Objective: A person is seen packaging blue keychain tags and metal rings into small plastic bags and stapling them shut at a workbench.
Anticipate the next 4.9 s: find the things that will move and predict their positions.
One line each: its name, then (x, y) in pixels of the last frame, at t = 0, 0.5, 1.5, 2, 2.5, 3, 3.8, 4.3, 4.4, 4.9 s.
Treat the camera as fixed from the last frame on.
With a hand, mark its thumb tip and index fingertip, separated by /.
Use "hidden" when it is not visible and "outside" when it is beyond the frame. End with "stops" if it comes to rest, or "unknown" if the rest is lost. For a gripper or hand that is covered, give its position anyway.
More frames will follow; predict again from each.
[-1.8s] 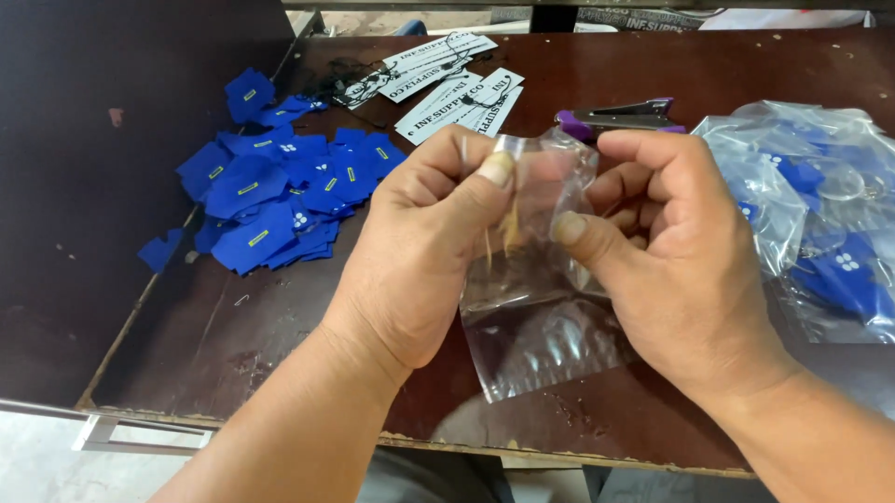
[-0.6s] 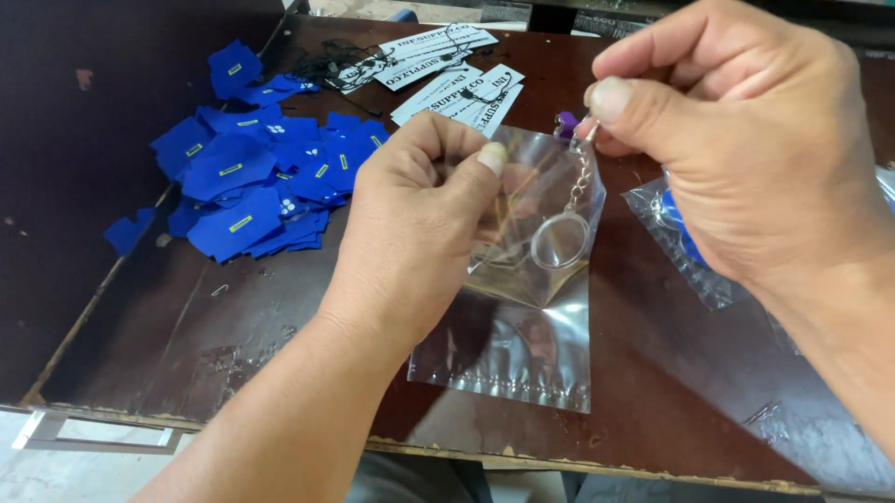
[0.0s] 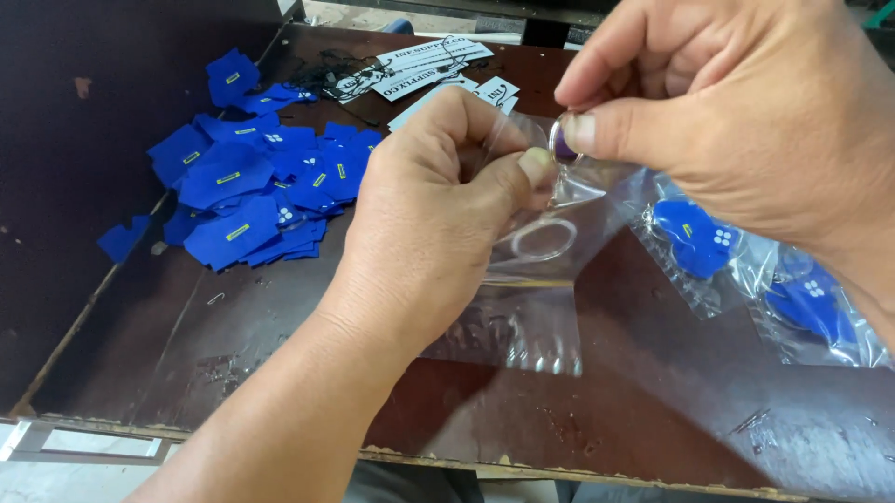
clear plastic bag: (531, 251) (543, 229) (413, 202) (510, 278) (468, 221) (451, 228) (444, 134) (567, 71) (566, 70) (559, 59)
metal keyring with chain and clear round frame: (550, 210) (548, 251) (425, 300) (430, 300) (434, 301) (429, 312) (468, 220) hidden hidden hidden
blue tag with yellow label: (228, 176) (228, 176) (228, 176) (228, 176) (228, 176) (228, 176) (228, 176) (228, 176) (228, 176) (239, 195)
left hand: (546, 163)/(520, 163) (524, 132)/(507, 149) (416, 217)/(421, 227) (477, 272)/(490, 263) (410, 215)/(419, 246) (398, 218)/(419, 246) (424, 171)/(440, 187) (412, 127)/(342, 120) (390, 133)/(328, 142) (374, 141)/(348, 152)
right hand: (555, 129)/(566, 96) (582, 99)/(569, 88) (527, 237)/(507, 185) (500, 235)/(473, 194) (492, 289)/(470, 219) (518, 317)/(484, 265) (447, 326)/(425, 243) (416, 264)/(395, 239) (414, 254)/(392, 231) (469, 197)/(455, 187)

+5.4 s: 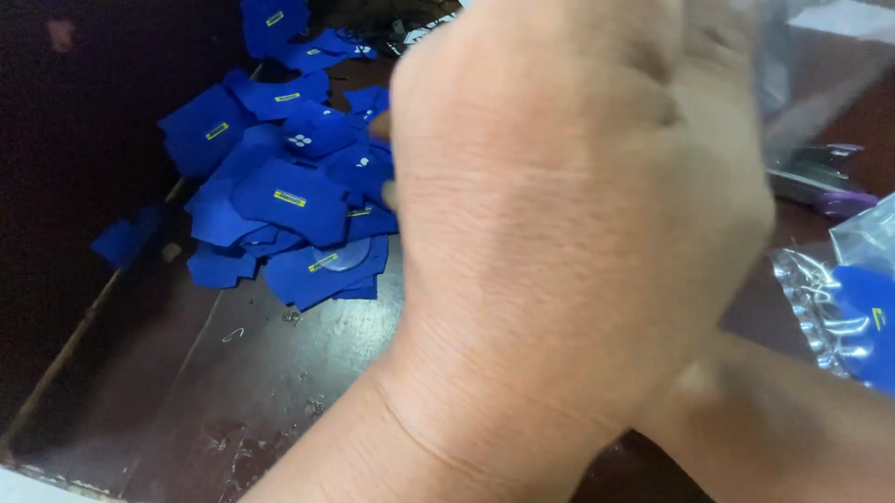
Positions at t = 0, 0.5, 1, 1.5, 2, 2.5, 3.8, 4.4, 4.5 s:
clear plastic bag: (804, 98) (753, 70) (716, 131) (634, 180) (640, 277) (645, 325) (671, 357) (665, 347) (664, 350)
metal keyring with chain and clear round frame: hidden hidden (604, 235) (607, 352) (623, 386) (630, 424) (639, 442) stops
clear plastic disc: (347, 254) (454, 275) (586, 301) (751, 334) outside (799, 357) (853, 343) (871, 320) (873, 326)
blue tag with yellow label: (289, 198) (313, 218) (319, 224) (326, 231) (333, 237) stops
left hand: (485, 149)/(476, 147) (512, 99)/(534, 105) unknown
right hand: (534, 212)/(519, 199) (493, 233)/(466, 213) (509, 238)/(474, 215) (706, 295)/(698, 270) (853, 267)/(852, 280) (750, 295)/(736, 304) (795, 271)/(804, 273) (781, 274)/(813, 276) (783, 272)/(815, 274)

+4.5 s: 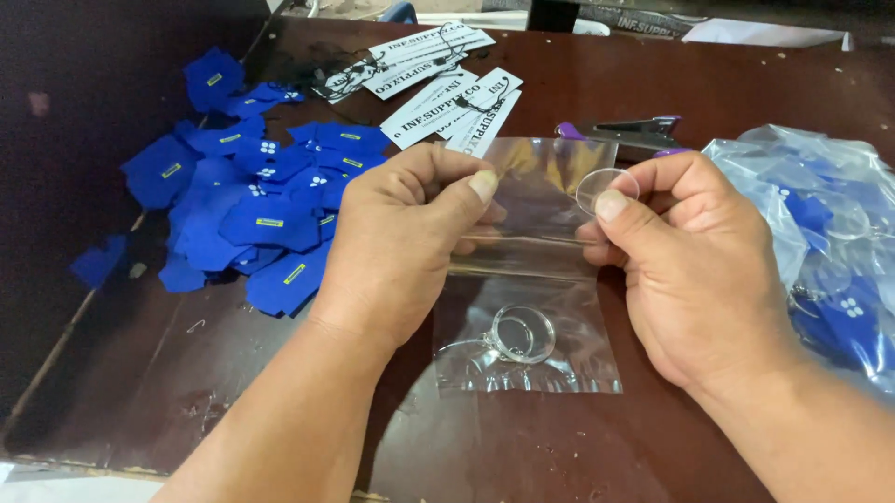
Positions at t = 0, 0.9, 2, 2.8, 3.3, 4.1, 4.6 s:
clear plastic bag: (531, 265) (534, 260) (522, 260) (523, 260) (524, 250) (534, 231) (539, 311)
metal keyring with chain and clear round frame: (519, 335) (520, 333) (514, 319) (515, 321) (515, 315) (529, 319) (520, 333)
clear plastic disc: (607, 194) (590, 84) (568, 148) (548, 157) (539, 243) (576, 317) (554, 331)
left hand: (491, 183)/(495, 178) (480, 170)/(477, 206) (495, 189)/(474, 178) (493, 182)/(480, 183) (477, 164)/(471, 170) (489, 209)/(502, 228) (473, 262)/(471, 276)
right hand: (603, 194)/(619, 189) (602, 79)/(611, 74) (576, 130)/(576, 128) (559, 134)/(561, 147) (531, 156)/(522, 153) (579, 39)/(551, 86) (306, 228)/(283, 206)

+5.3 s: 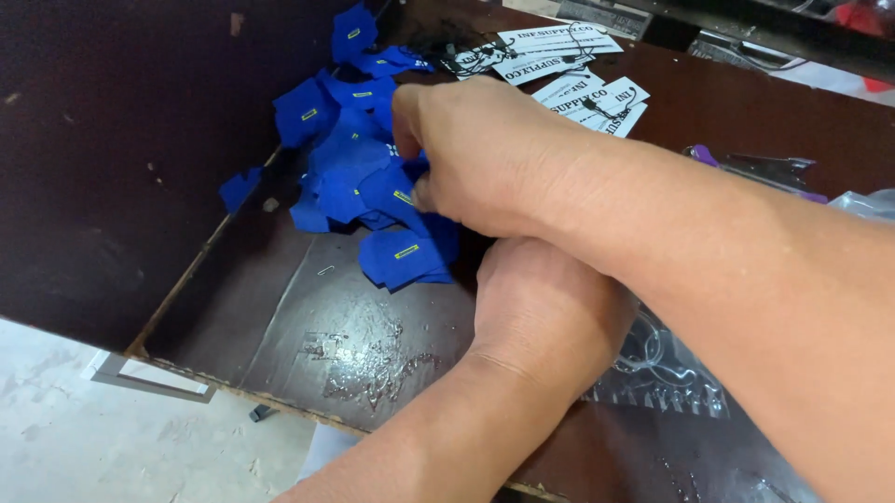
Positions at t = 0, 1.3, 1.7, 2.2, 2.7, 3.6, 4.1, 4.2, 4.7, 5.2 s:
clear plastic bag: (657, 361) (658, 287) (678, 273) (698, 281) (702, 282) (698, 273) (699, 279) stops
metal keyring with chain and clear round frame: (638, 347) (630, 346) (650, 338) (678, 345) (676, 345) (673, 340) (666, 342) stops
clear plastic disc: (678, 358) (683, 357) (698, 361) (725, 373) (726, 369) (724, 360) (715, 361) stops
blue tag with yellow label: (399, 196) outside (846, 154) (834, 234) (830, 211) (852, 215) outside outside (813, 122) (817, 115)
left hand: (592, 311)/(599, 282) (606, 227)/(622, 230) (635, 194)/(647, 197) (639, 172)/(640, 164) (660, 210)/(665, 213) (667, 199)/(675, 215) (671, 204)/(676, 212) (670, 204)/(677, 212) (674, 205)/(678, 214) (679, 209)/(679, 221)
right hand: (420, 197)/(416, 161) outside (841, 167)/(874, 158) (875, 233)/(848, 222) (842, 218)/(854, 230) (869, 221)/(876, 224) outside outside (856, 133)/(864, 145) (856, 117)/(874, 140)

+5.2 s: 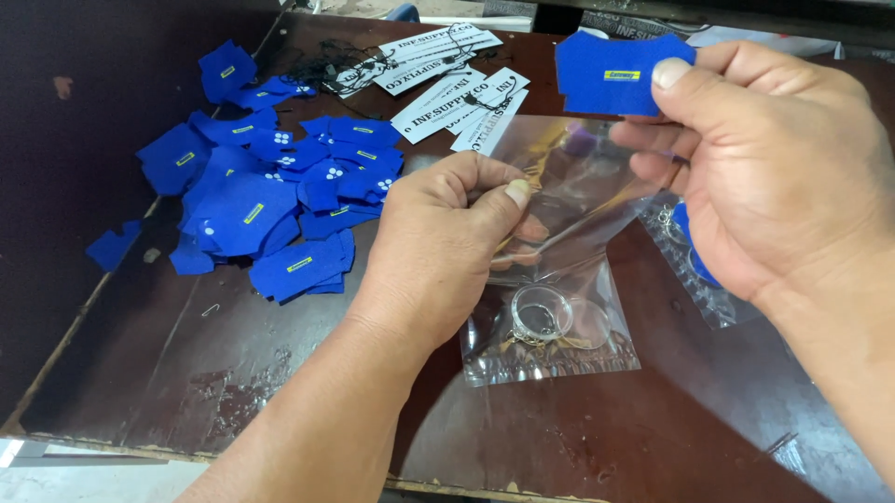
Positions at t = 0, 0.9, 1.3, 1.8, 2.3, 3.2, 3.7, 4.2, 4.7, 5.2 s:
blue tag with yellow label: (622, 75) (641, 106) (621, 111) (637, 74) (621, 111) (654, 91) (608, 134) (640, 84) (642, 107) (655, 115)
left hand: (528, 185)/(532, 196) (531, 190)/(532, 198) (533, 191)/(534, 197) (529, 189)/(533, 197) (527, 188)/(536, 196) (527, 187)/(536, 195) (527, 188)/(533, 196) (527, 193)/(532, 196) (539, 206)/(533, 202) (546, 210)/(532, 202)
right hand: (655, 72)/(669, 91) (677, 98)/(680, 116) (652, 99)/(663, 129) (676, 67)/(687, 91) (653, 97)/(661, 126) (686, 75)/(703, 100) (642, 113)/(643, 145) (672, 68)/(684, 91) (677, 91)/(685, 102) (687, 89)/(699, 119)

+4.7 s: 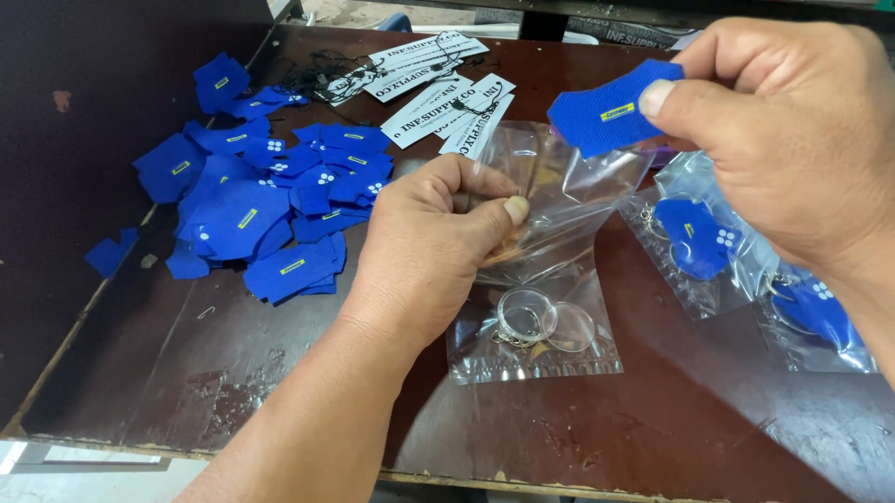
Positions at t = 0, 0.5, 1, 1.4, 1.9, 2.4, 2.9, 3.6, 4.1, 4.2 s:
blue tag with yellow label: (615, 110) (629, 118) (611, 127) (605, 156) (621, 134) (653, 87) (670, 69) (658, 86) (648, 98) (658, 88)
right hand: (648, 94)/(656, 105) (657, 92)/(669, 120) (642, 104)/(653, 130) (628, 128)/(644, 170) (650, 110)/(658, 125) (685, 70)/(698, 76) (717, 59)/(742, 58) (699, 75)/(723, 64) (688, 85)/(699, 76) (695, 77)/(711, 70)

